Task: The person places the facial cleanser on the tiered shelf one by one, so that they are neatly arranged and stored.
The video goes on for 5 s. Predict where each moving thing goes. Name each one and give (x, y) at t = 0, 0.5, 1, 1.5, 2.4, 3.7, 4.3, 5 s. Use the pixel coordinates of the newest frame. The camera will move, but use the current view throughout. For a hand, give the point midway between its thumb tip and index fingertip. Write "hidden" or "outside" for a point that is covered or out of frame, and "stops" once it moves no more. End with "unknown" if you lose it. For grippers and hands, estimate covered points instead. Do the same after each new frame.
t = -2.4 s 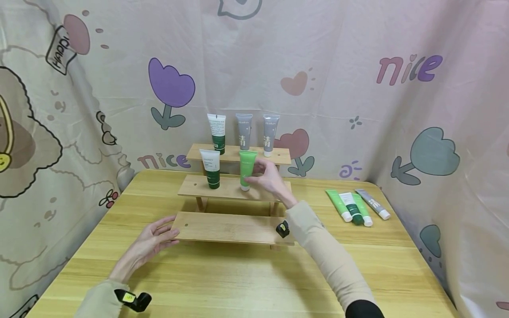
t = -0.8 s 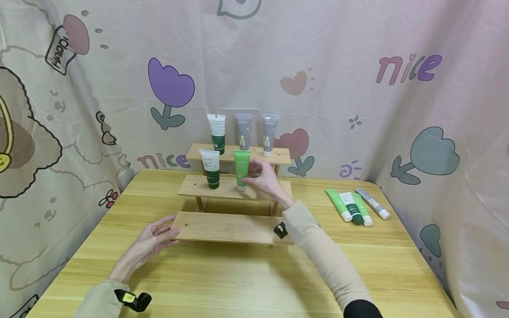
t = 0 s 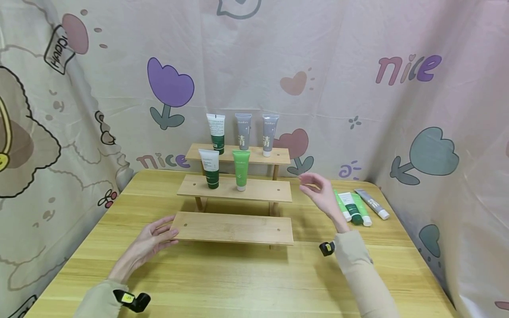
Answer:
light green cleanser tube: (341, 206) (341, 206) (341, 206) (337, 203) (336, 205) (332, 215) (331, 214) (327, 209)
right hand: (296, 183) (323, 197) (331, 205) (332, 208) (332, 211) (334, 216) (332, 217) (329, 213)

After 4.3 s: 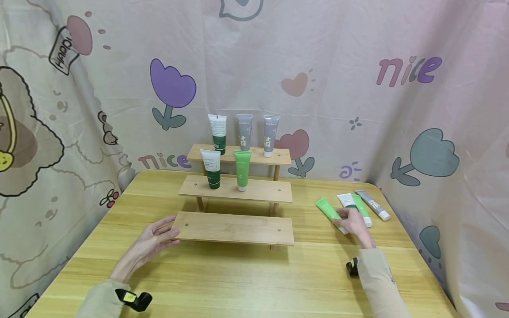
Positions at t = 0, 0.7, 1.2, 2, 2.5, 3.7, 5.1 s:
light green cleanser tube: (332, 215) (328, 209) (322, 198) (315, 186) (309, 180) (284, 173) (270, 173)
right hand: (332, 218) (329, 213) (322, 203) (314, 193) (307, 186) (280, 178) (265, 176)

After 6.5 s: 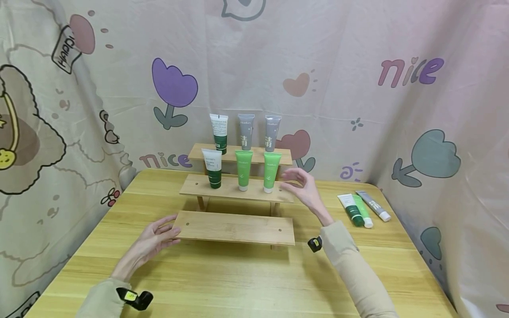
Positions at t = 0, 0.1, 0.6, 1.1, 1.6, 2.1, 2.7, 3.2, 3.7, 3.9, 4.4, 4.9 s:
white and dark green cleanser tube: (352, 209) (352, 209) (352, 209) (352, 209) (352, 209) (352, 209) (350, 206) (350, 206) (347, 209) (344, 210) stops
right hand: (279, 180) (281, 181) (300, 186) (318, 194) (330, 199) (342, 206) (347, 210) (349, 212) (348, 213) (347, 213) (344, 214) (344, 217)

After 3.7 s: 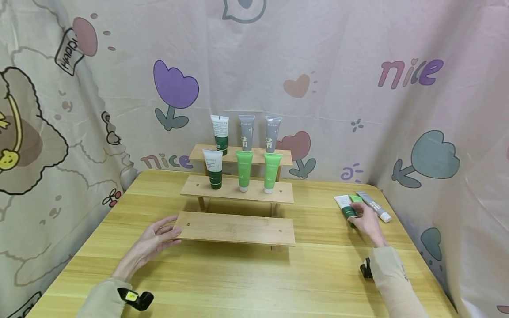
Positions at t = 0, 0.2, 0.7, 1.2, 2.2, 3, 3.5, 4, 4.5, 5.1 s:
white and dark green cleanser tube: (347, 209) (344, 210) (341, 212) (340, 211) (333, 199) (328, 190) (323, 186) (316, 184) (305, 184) (285, 185)
right hand: (348, 214) (347, 213) (345, 215) (344, 217) (336, 208) (328, 199) (321, 195) (313, 192) (300, 194) (280, 193)

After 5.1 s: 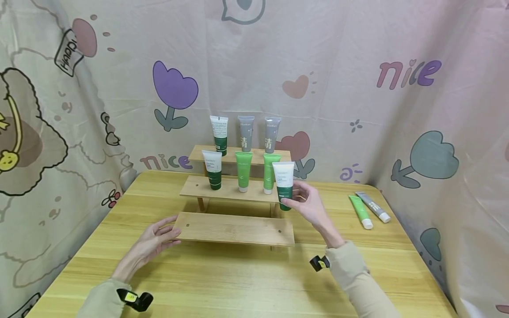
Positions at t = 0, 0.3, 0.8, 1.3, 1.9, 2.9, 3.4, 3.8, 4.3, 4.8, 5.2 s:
white and dark green cleanser tube: (284, 185) (274, 186) (258, 189) (236, 197) (220, 206) (207, 212) stops
right hand: (279, 194) (269, 195) (252, 197) (230, 203) (212, 211) (200, 217) (197, 218) (197, 218) (208, 217) (236, 211) (270, 204)

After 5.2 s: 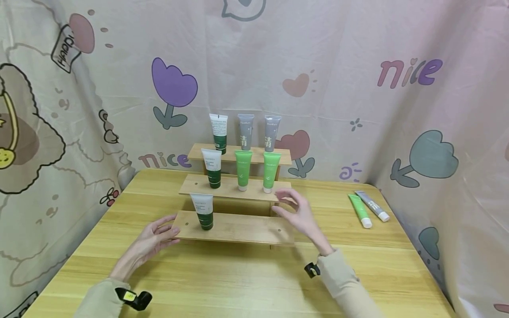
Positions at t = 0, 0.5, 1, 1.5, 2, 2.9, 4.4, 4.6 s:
right hand: (270, 203) (311, 197) (328, 201) (338, 204) (341, 207) (344, 213) (353, 216) (353, 216)

